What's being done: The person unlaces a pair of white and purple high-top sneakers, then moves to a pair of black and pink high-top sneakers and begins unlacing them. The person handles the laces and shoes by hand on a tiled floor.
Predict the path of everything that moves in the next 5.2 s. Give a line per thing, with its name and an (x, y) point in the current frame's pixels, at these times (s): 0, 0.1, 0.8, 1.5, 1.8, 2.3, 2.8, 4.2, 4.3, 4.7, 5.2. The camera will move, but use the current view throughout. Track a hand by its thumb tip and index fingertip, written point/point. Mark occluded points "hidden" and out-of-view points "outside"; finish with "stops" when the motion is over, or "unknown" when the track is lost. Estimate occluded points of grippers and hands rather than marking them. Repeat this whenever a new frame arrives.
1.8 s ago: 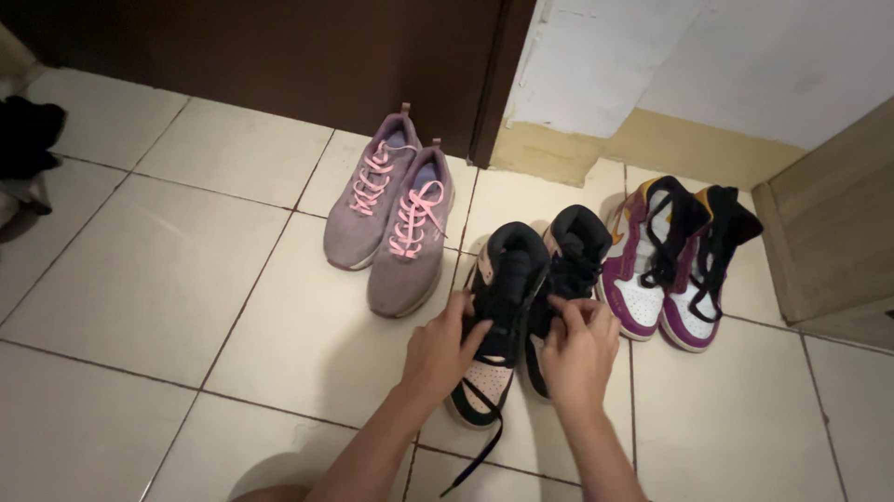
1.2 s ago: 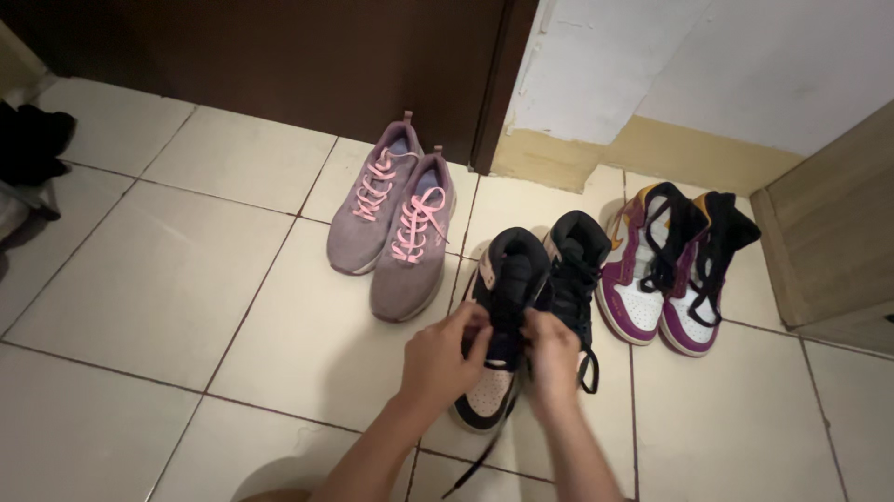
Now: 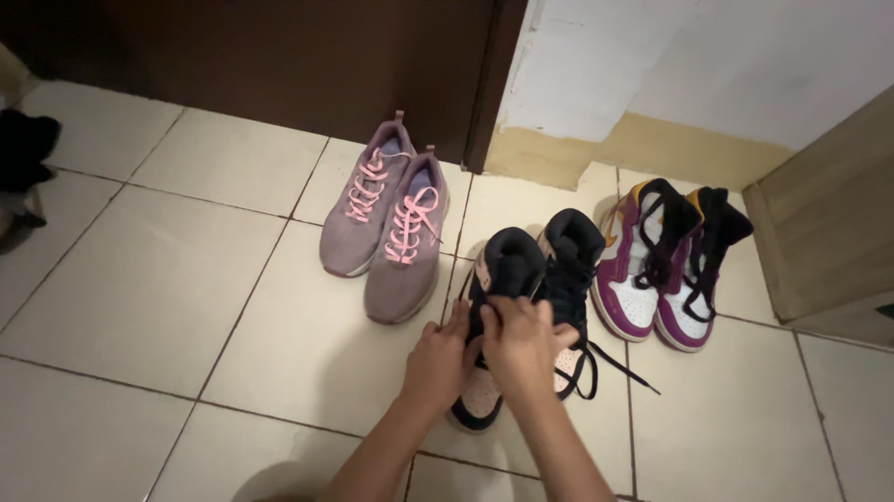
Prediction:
black shoelace: (559, 365) (557, 364) (486, 369) (490, 363) (489, 374) (491, 369) (491, 363) (494, 390) (494, 390) (494, 389) (484, 383)
left hand: (478, 343)/(463, 301) (475, 344)/(461, 300) (481, 337)/(465, 294) (477, 332)/(468, 300) (480, 341)/(459, 304) (474, 308)/(466, 306) (457, 299)/(465, 308) (488, 336)/(485, 318) (486, 335)/(477, 314) (484, 335)/(462, 299) (484, 330)/(457, 308)
right hand: (493, 310)/(498, 303) (492, 333)/(483, 325) (483, 400)/(481, 393) (433, 393)/(441, 389) (453, 422)/(468, 422) (502, 301)/(498, 295) (497, 304)/(496, 293) (523, 322)/(516, 309) (525, 318)/(516, 311) (519, 322)/(521, 312) (507, 313)/(516, 317)

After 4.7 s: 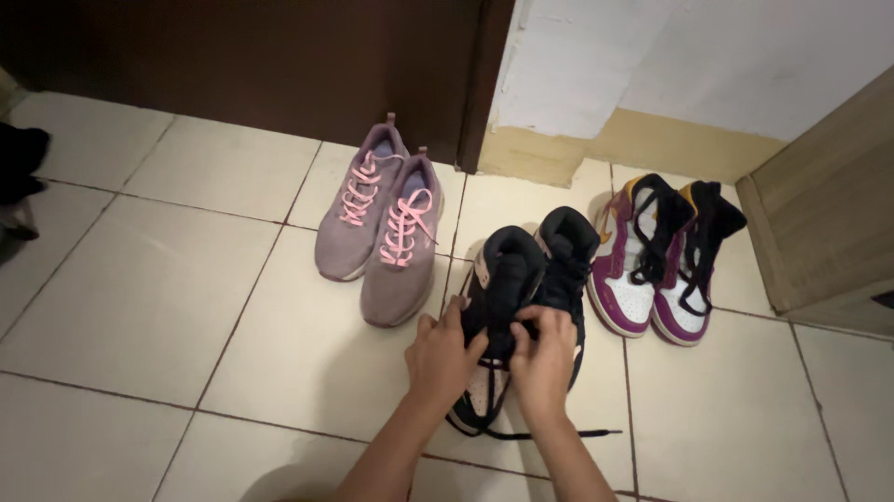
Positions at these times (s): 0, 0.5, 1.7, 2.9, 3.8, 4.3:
black shoelace: (492, 390) (481, 385) (522, 335) (494, 356) (514, 350) (573, 364)
right hand: (516, 323)/(517, 313) (504, 314)/(512, 318) (586, 338)/(598, 338) (506, 338)/(516, 327) (528, 328)/(536, 316) (476, 337)/(484, 327)

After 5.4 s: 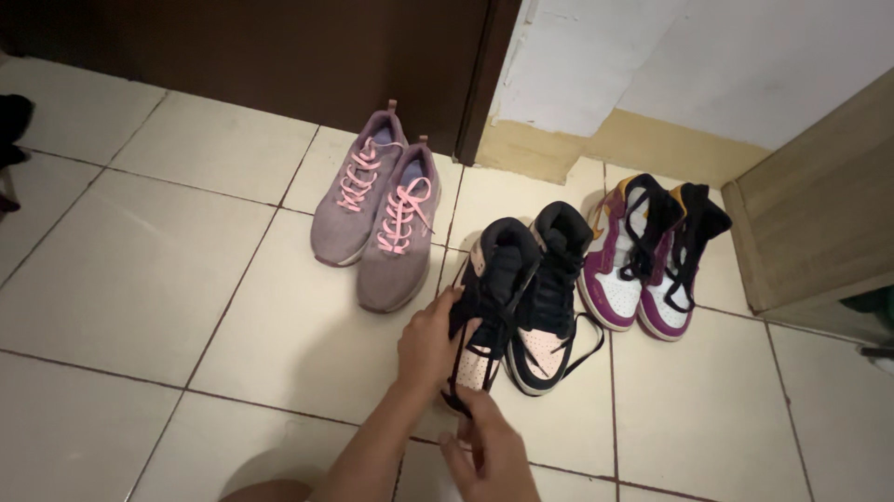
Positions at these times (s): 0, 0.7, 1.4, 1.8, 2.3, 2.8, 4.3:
black shoelace: (482, 365) (491, 366) (468, 339) (451, 340) (477, 343) (485, 356) (500, 358)
left hand: (476, 319)/(458, 291) (466, 297)/(463, 313) (464, 304)/(453, 316) (443, 336)/(433, 350) (467, 327)/(464, 324) (488, 317)/(479, 327) (510, 335)/(492, 323)
right hand: (447, 438)/(454, 395) (477, 410)/(475, 421) (451, 343)/(442, 349) (462, 313)/(445, 317) (506, 332)/(517, 331) (479, 366)/(478, 376) (525, 315)/(520, 314)

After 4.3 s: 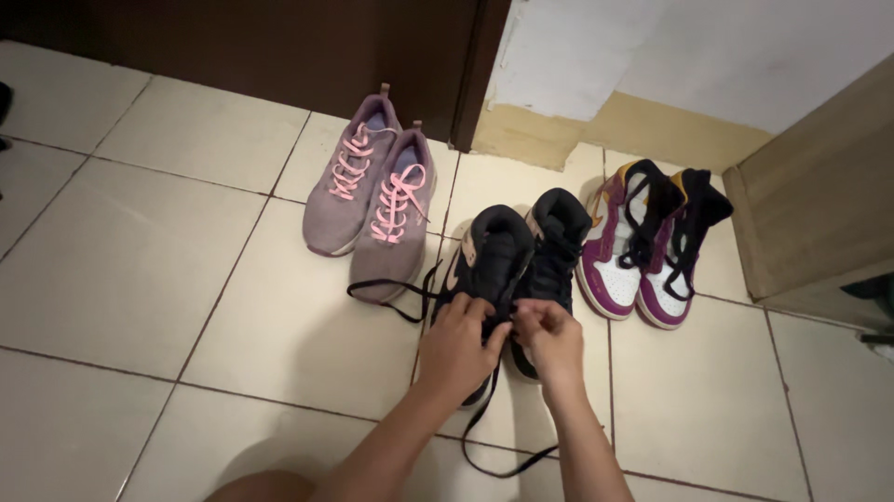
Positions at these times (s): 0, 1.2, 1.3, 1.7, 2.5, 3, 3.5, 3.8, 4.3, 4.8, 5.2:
black shoelace: (497, 349) (492, 335) (491, 335) (493, 337) (502, 334) (502, 333) (514, 333) (503, 341) (535, 325) (521, 321) (485, 318)
left hand: (507, 326)/(489, 313) (477, 343)/(489, 308) (483, 344)/(486, 306) (479, 340)/(486, 310) (480, 338)/(486, 309) (482, 337)/(486, 309) (484, 337)/(486, 310) (480, 340)/(485, 311) (480, 338)/(486, 310) (482, 339)/(488, 311) (456, 313)/(459, 285)
right hand: (524, 305)/(518, 304) (507, 303)/(512, 310) (506, 316)/(511, 319) (508, 311)/(515, 315) (531, 354)/(540, 355) (515, 317)/(522, 318) (566, 348)/(558, 334) (535, 317)/(541, 299) (591, 351)/(596, 337) (568, 344)/(556, 320) (511, 323)/(509, 308)

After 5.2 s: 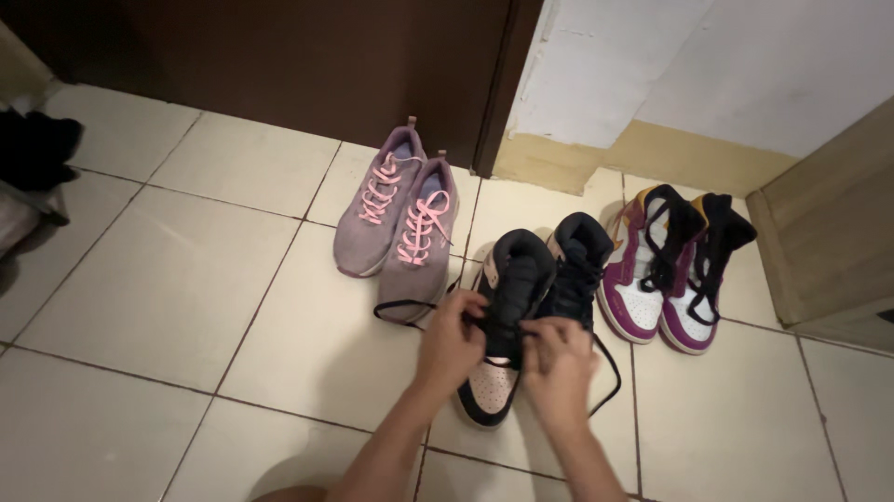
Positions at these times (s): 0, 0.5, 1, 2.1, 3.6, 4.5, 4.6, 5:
black shoelace: (503, 335) (483, 341) (482, 349) (499, 385) (502, 408) (487, 364) (498, 379) (523, 355)
left hand: (475, 330)/(478, 303) (482, 348)/(466, 303) (480, 342)/(464, 302) (482, 338)/(477, 285) (485, 346)/(489, 287) (421, 307)/(414, 276) (443, 323)/(451, 286) (517, 352)/(494, 347)
right hand: (528, 340)/(526, 326) (489, 333)/(491, 329) (491, 368)/(483, 356) (520, 460)/(507, 406) (518, 473)/(512, 460) (522, 354)/(527, 336) (528, 347)/(540, 335) (566, 362)/(557, 363)

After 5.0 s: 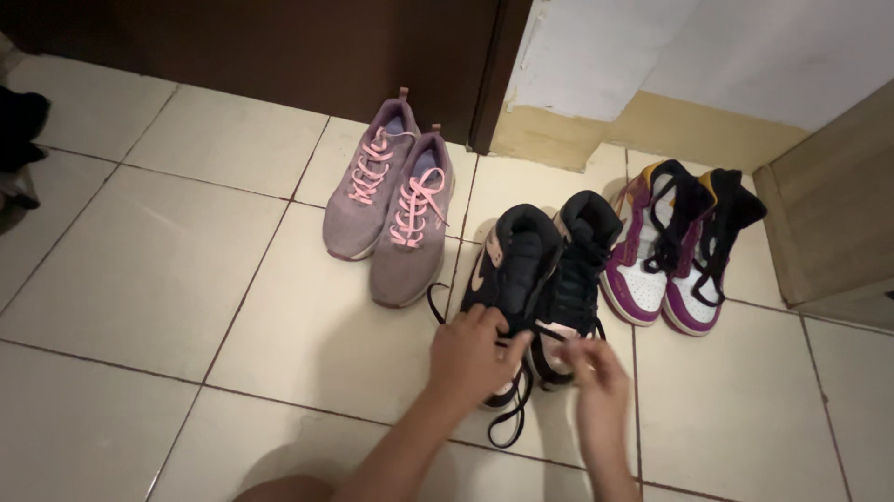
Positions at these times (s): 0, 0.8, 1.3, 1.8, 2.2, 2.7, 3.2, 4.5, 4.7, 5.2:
black shoelace: (531, 342) (499, 371) (501, 330) (428, 302) (516, 374) (517, 371) (518, 368) (517, 374) (516, 365) (524, 349)
left hand: (525, 338)/(500, 334) (485, 300)/(487, 324) (409, 268)/(405, 285) (526, 319)/(506, 327) (528, 341)/(511, 314) (511, 346)/(515, 313) (500, 345)/(519, 314) (498, 341)/(512, 316) stops
right hand: (575, 349)/(566, 350) (504, 397)/(521, 390) (687, 390)/(692, 419) (542, 476)/(533, 471) (536, 309)/(536, 322) (531, 313)/(535, 327) (535, 314)/(535, 319) (535, 323)/(542, 328) (545, 339)/(552, 348) (573, 349)/(586, 361)

